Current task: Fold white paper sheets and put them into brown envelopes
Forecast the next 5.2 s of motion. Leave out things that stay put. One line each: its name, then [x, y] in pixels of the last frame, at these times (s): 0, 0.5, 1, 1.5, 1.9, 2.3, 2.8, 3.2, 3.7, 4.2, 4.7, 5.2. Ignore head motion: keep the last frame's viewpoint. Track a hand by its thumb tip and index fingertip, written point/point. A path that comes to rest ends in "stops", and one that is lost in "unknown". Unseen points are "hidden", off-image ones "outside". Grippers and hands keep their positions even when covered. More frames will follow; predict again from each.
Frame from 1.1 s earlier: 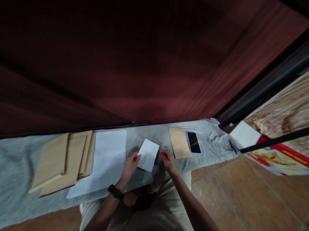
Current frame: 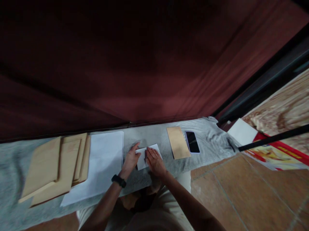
brown envelope: [43, 167] [43, 167] [43, 167] [43, 167] [43, 167] [43, 167] [43, 167] [43, 167] [43, 167] [43, 167] [41, 172] [60, 164]
left hand: [139, 153]/[140, 144] [150, 166]/[145, 154] [143, 168]/[140, 156] [142, 171]/[142, 159] [143, 172]/[140, 160] [143, 171]/[143, 161] [141, 171]/[146, 163] [140, 153]/[142, 153] [138, 154]/[141, 152] [139, 169]/[138, 159] [55, 188]/[51, 179] [80, 178]/[82, 178]
right hand: [147, 160]/[145, 151] [150, 159]/[149, 149] [156, 157]/[156, 147] [146, 164]/[144, 154] [153, 161]/[152, 150] [156, 160]/[156, 150] [157, 158]/[156, 150] [167, 153]/[165, 146] [146, 168]/[143, 159] [148, 168]/[145, 158] stops

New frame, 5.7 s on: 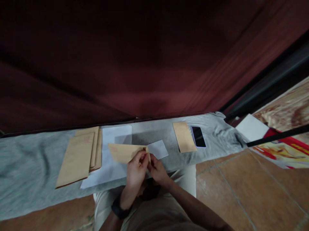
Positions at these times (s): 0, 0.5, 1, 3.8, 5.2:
folded white paper: [156, 151] [156, 151] [156, 151] [156, 151] [169, 144]
brown envelope: [128, 153] [146, 160] [149, 164] [150, 166] [134, 159]
left hand: [148, 154]/[147, 153] [150, 173]/[146, 144] [154, 177]/[155, 152] [144, 173]/[153, 156] [136, 167]/[130, 151]
right hand: [145, 161]/[141, 158] [160, 154]/[158, 162] [163, 166]/[164, 168] [165, 161]/[164, 162] [178, 144]/[175, 144]

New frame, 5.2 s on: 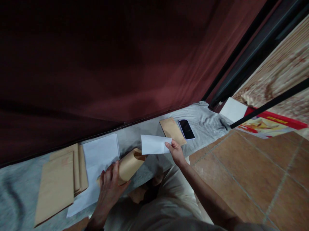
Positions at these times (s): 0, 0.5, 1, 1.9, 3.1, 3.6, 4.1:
folded white paper: [156, 145] [153, 154] [151, 154] [149, 153] hidden hidden hidden
brown envelope: [123, 169] [122, 170] [124, 169] [134, 164] [140, 145] stops
left hand: [127, 177]/[117, 162] [125, 177]/[118, 163] [128, 176]/[120, 161] [138, 173]/[129, 156] [137, 161]/[123, 152] [151, 159]/[149, 161] [145, 158]/[142, 157]
right hand: [166, 143]/[163, 143] [161, 148]/[157, 149] [157, 149]/[156, 152] [153, 155]/[150, 157] [156, 150]/[158, 151] [155, 154]/[155, 153] [156, 152]/[157, 152]

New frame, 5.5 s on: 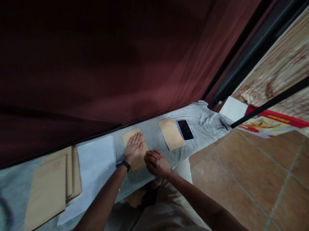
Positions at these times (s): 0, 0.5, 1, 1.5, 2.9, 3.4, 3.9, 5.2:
brown envelope: [136, 149] [136, 146] [136, 147] [136, 147] [136, 148] [136, 140] [141, 147] [139, 151]
left hand: [143, 144]/[142, 135] [145, 164]/[146, 154] [139, 166]/[144, 159] [134, 173]/[140, 162] [137, 166]/[132, 160] [145, 159]/[139, 150] [142, 163]/[138, 156] [140, 140]/[139, 132]
right hand: [148, 163]/[144, 158] [150, 163]/[146, 159] [150, 162]/[145, 159] [150, 171]/[146, 161] [150, 169]/[146, 160] [149, 157]/[146, 155] [144, 161]/[145, 168] [148, 170]/[145, 159]

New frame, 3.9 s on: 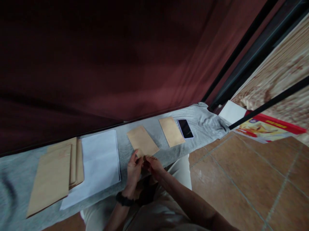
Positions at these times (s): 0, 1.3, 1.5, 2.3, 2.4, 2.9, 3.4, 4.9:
left hand: [143, 156]/[139, 150] [142, 135]/[141, 129] [144, 139]/[143, 131] [149, 174]/[148, 160] [148, 175]/[147, 161] [145, 179]/[142, 164] [146, 179]/[142, 164] [146, 176]/[148, 161]
right hand: [145, 154]/[146, 161] [148, 164]/[145, 154] [148, 164]/[146, 153] [148, 164]/[145, 154] [146, 169]/[143, 158] [155, 165]/[151, 156] [150, 170]/[146, 160] [158, 162]/[153, 154]

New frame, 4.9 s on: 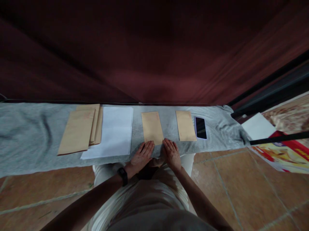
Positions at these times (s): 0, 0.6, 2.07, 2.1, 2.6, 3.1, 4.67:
brown envelope: [153, 128] [152, 127] [185, 125] stops
flat white paper sheet: [114, 132] [114, 132] [114, 132] [114, 132] [114, 132] [112, 133] [154, 134]
left hand: [150, 157]/[155, 146] [150, 157]/[155, 145] [183, 138]/[181, 138] [182, 138]/[180, 138] [174, 138]/[173, 137] [129, 151]/[117, 141] [143, 148]/[144, 140]
right hand: [165, 149]/[163, 141] [162, 141]/[162, 139] [192, 137]/[192, 142] [192, 137]/[192, 142] [191, 139]/[190, 143] [150, 140]/[149, 142] unknown

